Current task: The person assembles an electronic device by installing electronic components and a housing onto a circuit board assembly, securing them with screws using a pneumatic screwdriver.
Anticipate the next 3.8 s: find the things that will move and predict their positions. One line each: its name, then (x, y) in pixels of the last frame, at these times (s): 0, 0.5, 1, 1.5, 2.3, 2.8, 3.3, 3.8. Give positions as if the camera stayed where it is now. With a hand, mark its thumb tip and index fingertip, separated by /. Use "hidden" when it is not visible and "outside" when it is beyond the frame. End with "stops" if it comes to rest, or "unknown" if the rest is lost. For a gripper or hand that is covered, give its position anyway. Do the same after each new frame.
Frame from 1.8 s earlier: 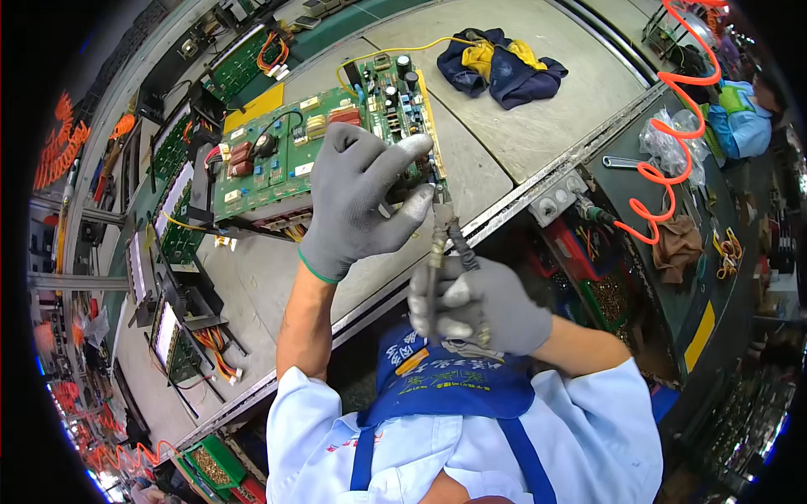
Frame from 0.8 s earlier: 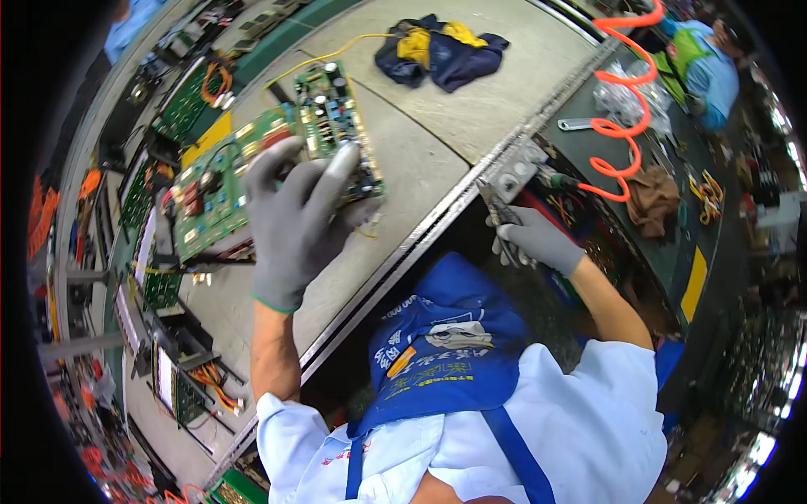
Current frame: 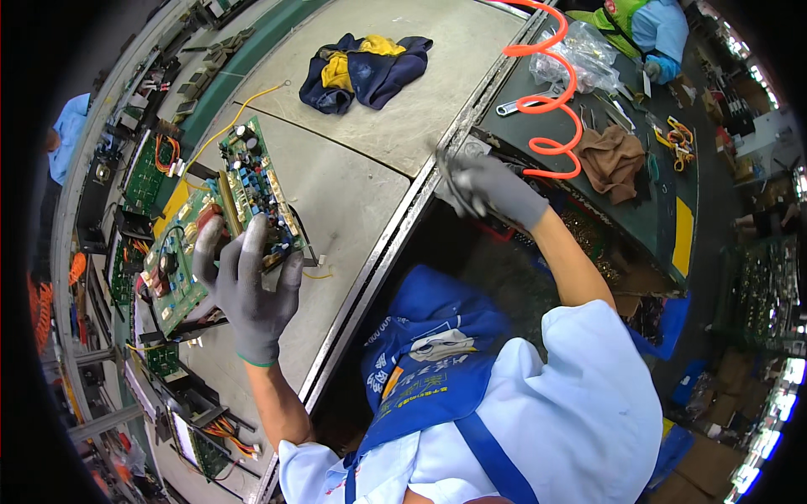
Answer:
pneumatic screwdriver: (514, 169) (514, 169) (514, 169) (513, 164) (334, 147) (313, 127) (283, 159) (274, 136)
left hand: (293, 248)/(260, 214) (300, 249)/(274, 211) (296, 261)/(268, 221) (333, 292)/(317, 265) (325, 244)/(341, 216) (317, 241)/(336, 220) (318, 237)/(340, 223) (329, 237)/(343, 225)
right hand: (462, 182)/(450, 188) (585, 161)/(579, 163) (501, 188)/(507, 174) (505, 167)/(509, 153) (275, 153)/(207, 109) (237, 181)/(204, 135) (215, 237)/(179, 183) (204, 218)/(167, 176)

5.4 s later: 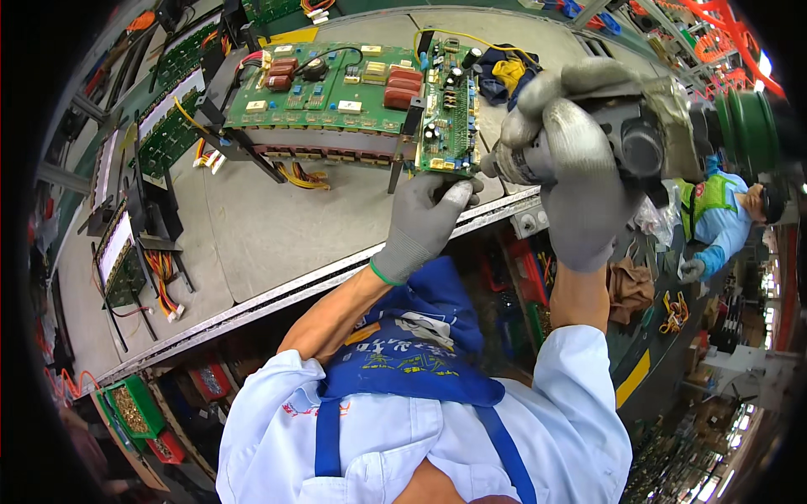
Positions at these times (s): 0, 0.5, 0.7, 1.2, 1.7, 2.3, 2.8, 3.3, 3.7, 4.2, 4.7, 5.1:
black-handled cutting pliers: hidden hidden hidden hidden hidden hidden hidden (544, 260) (468, 260) (485, 220) (488, 221) (502, 205)
pneumatic screwdriver: (618, 141) (637, 184) (601, 196) (585, 223) (571, 240) stops
left hand: (466, 187)/(473, 187) (475, 214)/(479, 198) (475, 186)/(482, 172) (471, 168)/(469, 162) (437, 239)/(431, 229) (201, 342)/(195, 342) (165, 454)/(164, 454) (183, 325)/(175, 317) (469, 236)/(478, 238) (482, 191)/(492, 202) (481, 186)/(489, 200) (488, 178)/(500, 188)
right hand: (546, 110)/(549, 63) (577, 170)/(584, 159) (561, 198)/(565, 196) (543, 222)/(560, 219) (593, 265)/(598, 255) (564, 162)/(572, 145) (541, 179)/(559, 161) (558, 268)/(562, 224) (485, 310)/(449, 278) (524, 319)/(470, 242) (524, 276)/(464, 245) (563, 247)/(501, 231)

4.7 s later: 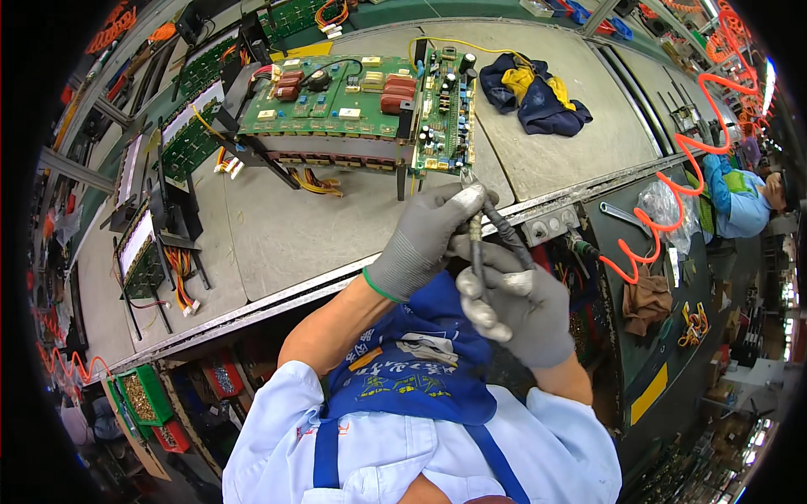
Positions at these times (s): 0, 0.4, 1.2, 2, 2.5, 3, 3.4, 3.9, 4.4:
black-handled cutting pliers: (484, 223) (500, 208) (517, 192) (484, 222) (487, 224) (495, 225) (511, 211) (474, 230) (523, 201)
left hand: (477, 189)/(489, 205) (485, 182)/(499, 191) (499, 174)/(517, 182) (477, 187)/(491, 208) (481, 187)/(495, 213) (485, 188)/(499, 209) (491, 183)/(507, 205) (484, 193)/(482, 221) (492, 170)/(507, 195)
right hand: (519, 277)/(460, 248) (560, 248)/(501, 235) (583, 219)/(525, 216) (519, 293)/(460, 253) (511, 285)/(465, 241) (538, 290)/(482, 252) (567, 253)/(510, 222) (480, 303)/(438, 255) (581, 231)/(528, 221)

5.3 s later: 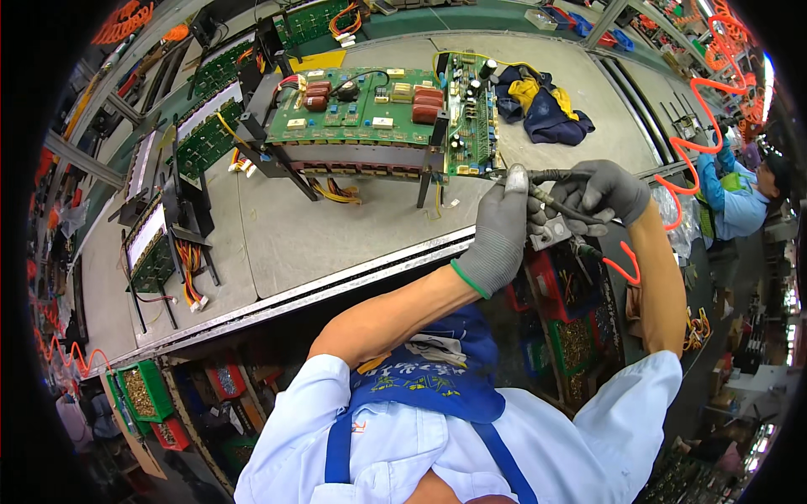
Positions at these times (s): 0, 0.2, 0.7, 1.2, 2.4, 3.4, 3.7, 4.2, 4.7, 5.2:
black-handled cutting pliers: (540, 186) (528, 206) (490, 226) (536, 190) (532, 222) (457, 234) (457, 231) (470, 243) (502, 235) (480, 236)
small green circuit board with black capacitors: (472, 115) (472, 115) (472, 115) (472, 115) (472, 115) (496, 129) (493, 125) (500, 128) (511, 124) (490, 137)
left hand: (516, 168)/(532, 189) (508, 177)/(516, 206) (497, 189)/(498, 218) (512, 174)/(530, 192) (517, 188)/(526, 218) (461, 186)/(470, 197) (463, 182)/(469, 195) (467, 191)/(484, 203) (528, 138)/(513, 96) (511, 128)/(495, 100)
right hand: (599, 203)/(548, 209) (581, 239)/(528, 214) (498, 291)/(466, 241) (590, 206)/(547, 210) (588, 164)/(566, 156) (529, 136)/(532, 121) (498, 190)/(503, 183) (473, 301)/(450, 276) (487, 287)/(459, 251) (471, 288)/(439, 249)

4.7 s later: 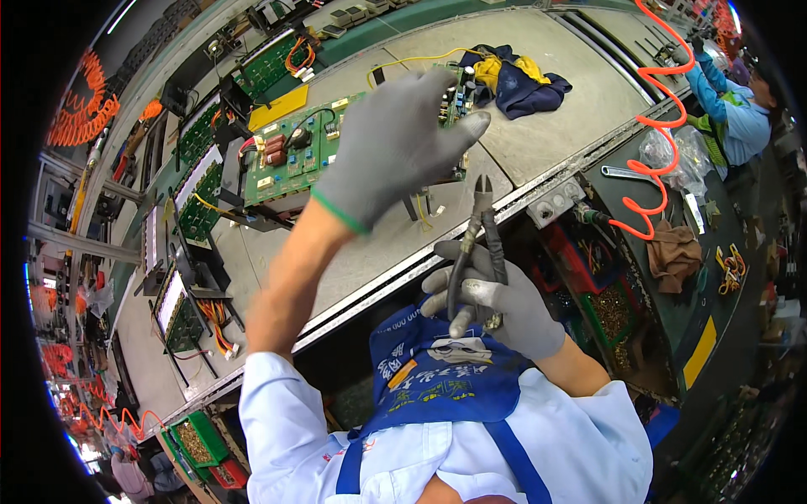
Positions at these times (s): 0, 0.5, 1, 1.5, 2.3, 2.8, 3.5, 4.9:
black-handled cutting pliers: (479, 229) (453, 236) (451, 230) (496, 206) (513, 192) (448, 232) (455, 233) (471, 234)
small green circuit board with black capacitors: (454, 113) (445, 131) (444, 136) (444, 137) (452, 140) (450, 145) stops
left hand: (475, 122)/(449, 84) (460, 116)/(442, 92) (457, 116)/(441, 93) (455, 118)/(439, 94) (462, 118)/(444, 97) (456, 120)/(439, 99) (462, 123)/(444, 104) (463, 123)/(446, 100)
right hand: (470, 287)/(442, 254) (452, 292)/(417, 258) (451, 274)/(418, 248) (548, 241)/(502, 252) (569, 211)/(536, 234) (430, 295)/(404, 262) (446, 297)/(415, 272) (476, 307)/(444, 281)

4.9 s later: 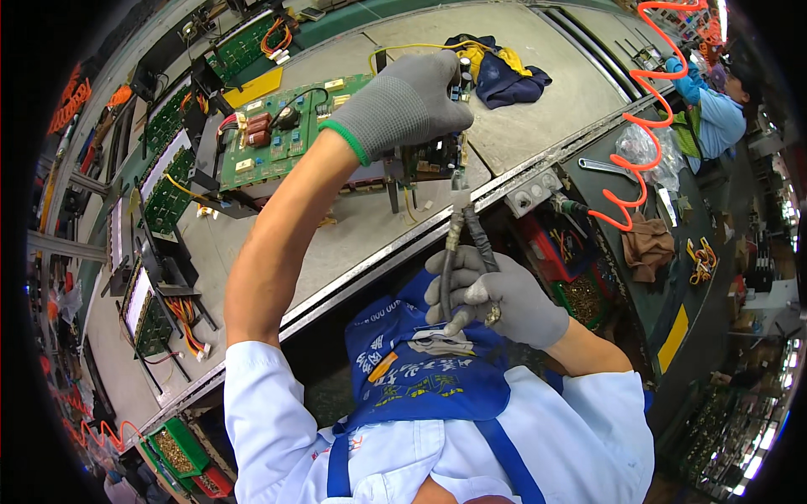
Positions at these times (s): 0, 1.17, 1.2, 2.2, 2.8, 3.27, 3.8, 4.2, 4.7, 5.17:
black-handled cutting pliers: (464, 220) (489, 211) (486, 213) (425, 224) (433, 222) (438, 220) (504, 202) (464, 220) (464, 227) (498, 206)
right hand: (471, 295)/(434, 269) (534, 255)/(490, 251) (524, 262)/(478, 253) (410, 292)/(378, 251) (416, 287)/(384, 244) (420, 285)/(389, 243) (544, 239)/(515, 250) (477, 282)/(437, 267) (469, 289)/(435, 277) (533, 243)/(504, 248)

